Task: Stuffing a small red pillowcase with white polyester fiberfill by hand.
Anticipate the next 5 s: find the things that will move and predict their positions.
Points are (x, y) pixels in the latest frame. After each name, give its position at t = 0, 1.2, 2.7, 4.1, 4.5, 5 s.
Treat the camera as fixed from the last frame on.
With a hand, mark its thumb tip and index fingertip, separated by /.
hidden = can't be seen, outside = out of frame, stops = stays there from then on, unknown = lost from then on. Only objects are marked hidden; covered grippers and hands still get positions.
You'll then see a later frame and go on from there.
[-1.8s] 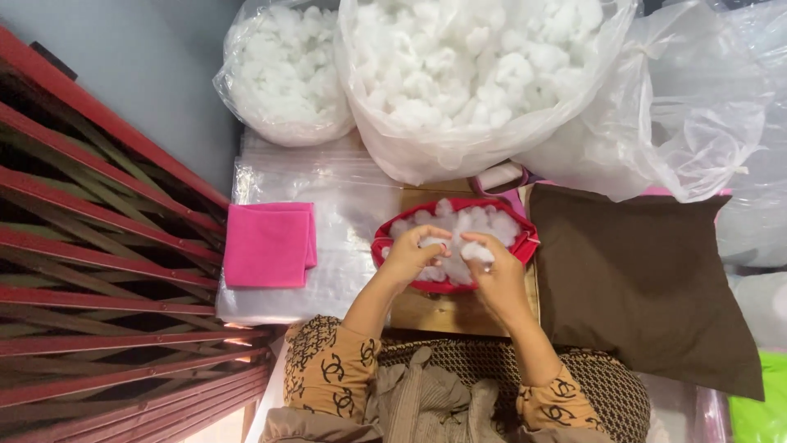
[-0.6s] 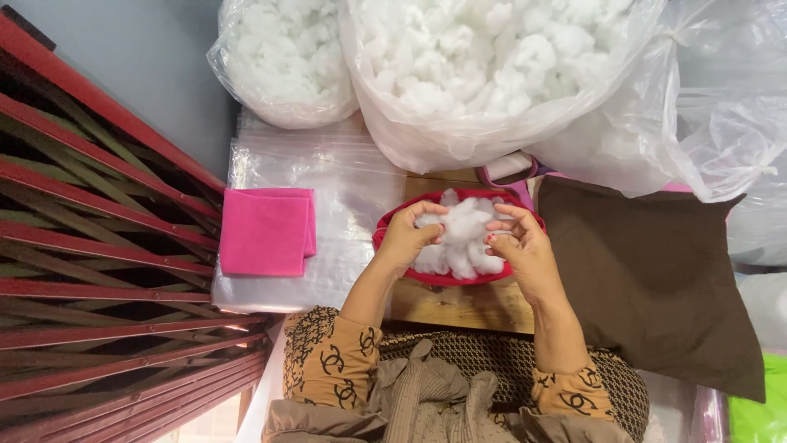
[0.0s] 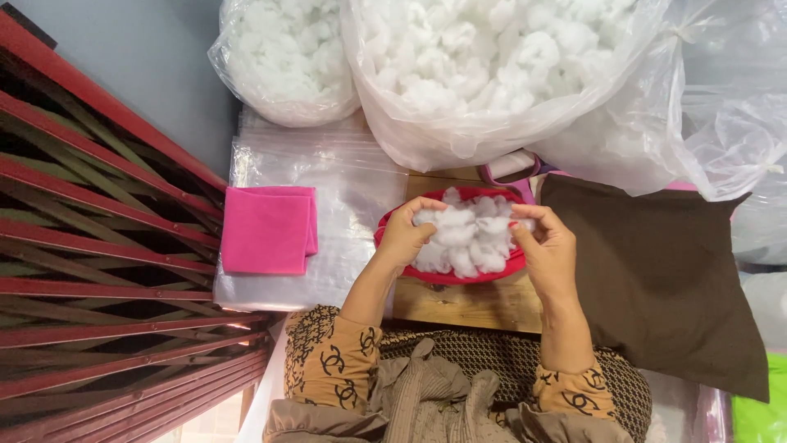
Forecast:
tuft of white fiberfill: (467, 221) (491, 223) (483, 219) hidden hidden hidden
tuft of white fiberfill: hidden hidden hidden hidden (544, 15) (520, 125)
left hand: (431, 235)/(444, 209) (467, 263)/(471, 227) (460, 248)/(455, 222) (484, 98)/(474, 47) (484, 30)/(481, 41) (474, 127)/(467, 127)
right hand: (506, 229)/(509, 209) (501, 223)/(490, 208) (482, 222)/(469, 211) (521, 100)/(536, 49) (548, 26)/(542, 3) (568, 120)/(577, 102)

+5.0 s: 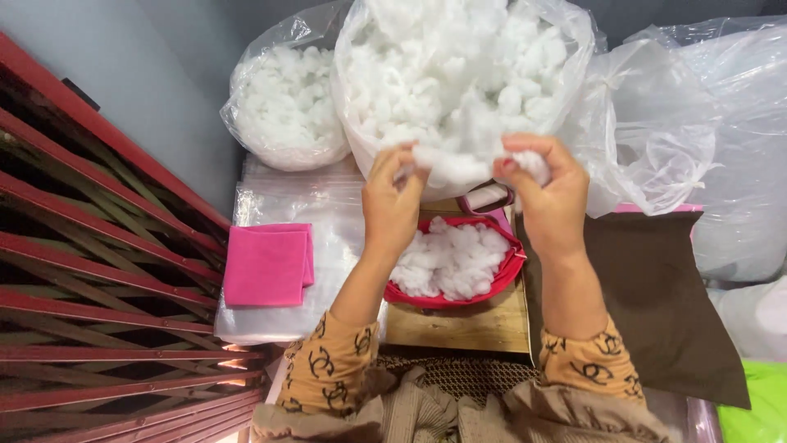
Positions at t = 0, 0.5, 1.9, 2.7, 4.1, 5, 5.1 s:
tuft of white fiberfill: (465, 165) (434, 274) (426, 272) hidden hidden hidden hidden
left hand: (430, 168)/(424, 169) (427, 251)/(425, 253) (415, 258)/(416, 250) (415, 278)/(417, 246) (424, 292)/(422, 263) (460, 156)/(463, 130) (465, 141)/(469, 134)
right hand: (499, 159)/(505, 145) (435, 278)/(433, 264) (441, 282)/(442, 251) (448, 277)/(446, 255) (438, 278)/(436, 255) (479, 170)/(478, 122) (486, 153)/(481, 130)

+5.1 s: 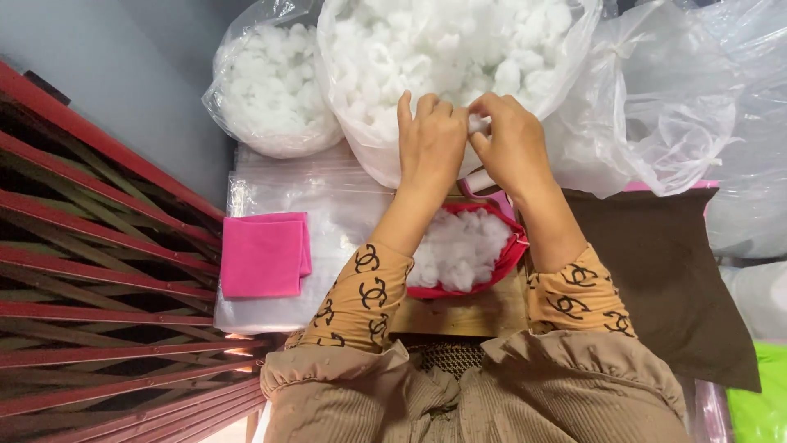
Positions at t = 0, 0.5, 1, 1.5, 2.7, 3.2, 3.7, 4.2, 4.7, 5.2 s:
tuft of white fiberfill: (476, 123) (449, 223) (434, 261) hidden hidden hidden hidden hidden hidden hidden
tuft of white fiberfill: hidden hidden hidden hidden hidden hidden hidden hidden (410, 83) (447, 57)
left hand: (456, 123)/(460, 115) (436, 238)/(426, 201) (415, 264)/(418, 254) (422, 250)/(422, 230) (414, 250)/(412, 245) (410, 264)/(411, 241) (428, 270)/(428, 241) (417, 179)/(406, 146) (387, 86)/(388, 90) (427, 81)/(433, 47)
right hand: (478, 135)/(472, 111) (455, 227)/(452, 215) (451, 266)/(443, 249) (453, 255)/(450, 221) (472, 252)/(485, 224) (444, 252)/(440, 231) (436, 255)/(434, 232) (438, 181)/(440, 150) (430, 89)/(424, 74) (467, 56)/(460, 46)

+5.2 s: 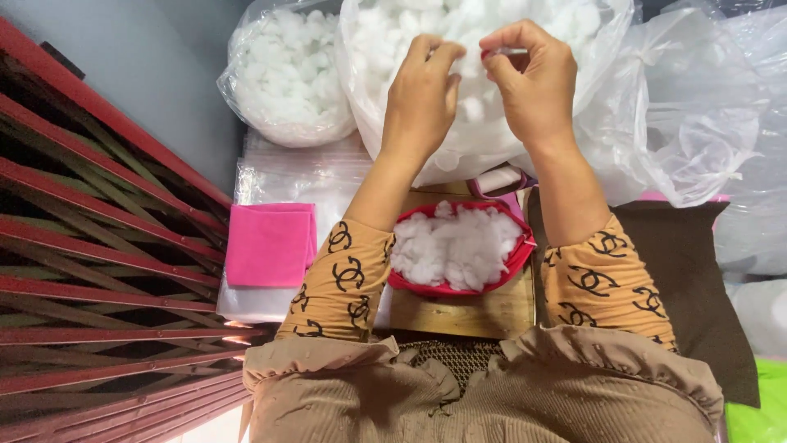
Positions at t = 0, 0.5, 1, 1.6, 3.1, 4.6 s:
tuft of white fiberfill: (471, 64) (423, 161) (419, 135) (447, 264) hidden hidden
left hand: (449, 86)/(458, 53) (432, 183)/(411, 135) (437, 145)/(434, 137) (414, 270)/(416, 264) (435, 261)/(437, 239) (447, 268)/(437, 245)
right hand: (491, 64)/(485, 53) (474, 131)/(470, 101) (477, 143)/(473, 101) (462, 276)/(464, 253) (468, 261)/(464, 246) (531, 308)/(512, 281)

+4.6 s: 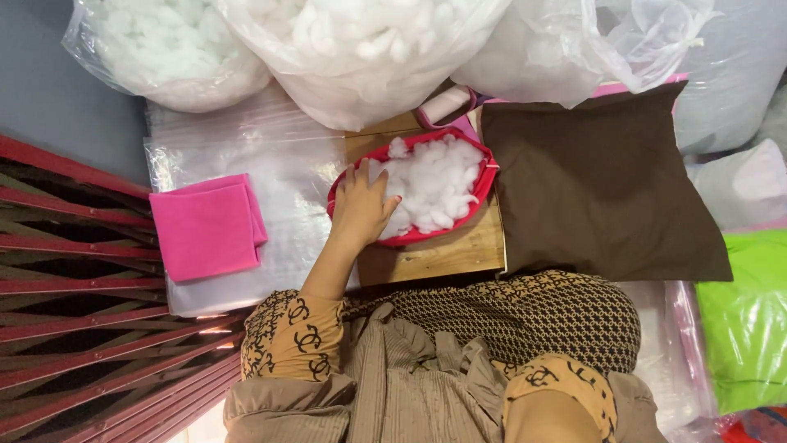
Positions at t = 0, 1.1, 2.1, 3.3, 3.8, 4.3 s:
small red pillowcase: (413, 187) (413, 187) (408, 193) (390, 184) stops
left hand: (398, 197)/(384, 174) (407, 205)/(392, 167) (350, 217)/(346, 208) (407, 201)/(391, 164) (405, 196)/(391, 158) (387, 57)/outside
right hand: (464, 235)/(442, 205) (413, 210)/(408, 168) (383, 221)/(369, 195) (417, 199)/(398, 165) (409, 183)/(401, 155) (396, 59)/outside

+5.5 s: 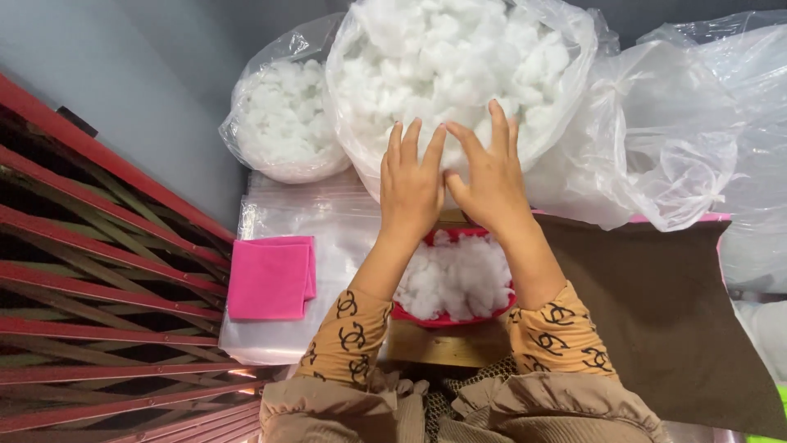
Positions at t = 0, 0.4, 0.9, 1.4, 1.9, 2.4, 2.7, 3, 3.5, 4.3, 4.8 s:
tuft of white fiberfill: hidden (540, 110) (538, 199) (453, 284) (465, 268) (461, 262) (463, 264) (465, 273) (492, 264) hidden hidden
left hand: (437, 169)/(441, 126) (402, 114)/(413, 118) (446, 233)/(444, 207) (445, 254)/(452, 261) (438, 278)/(435, 253) (442, 275)/(443, 258) (442, 273)/(443, 265) (438, 288)/(439, 265) (414, 309)/(413, 270) (402, 275)/(405, 266) (424, 291)/(431, 276)
right hand: (458, 167)/(454, 122) (519, 115)/(515, 106) (578, 213)/(596, 204) (466, 288)/(454, 268) (485, 272)/(483, 249) (470, 266)/(470, 247) (473, 270)/(469, 258) (488, 286)/(474, 264) (484, 267)/(478, 249) (433, 297)/(426, 290) (453, 292)/(446, 280)

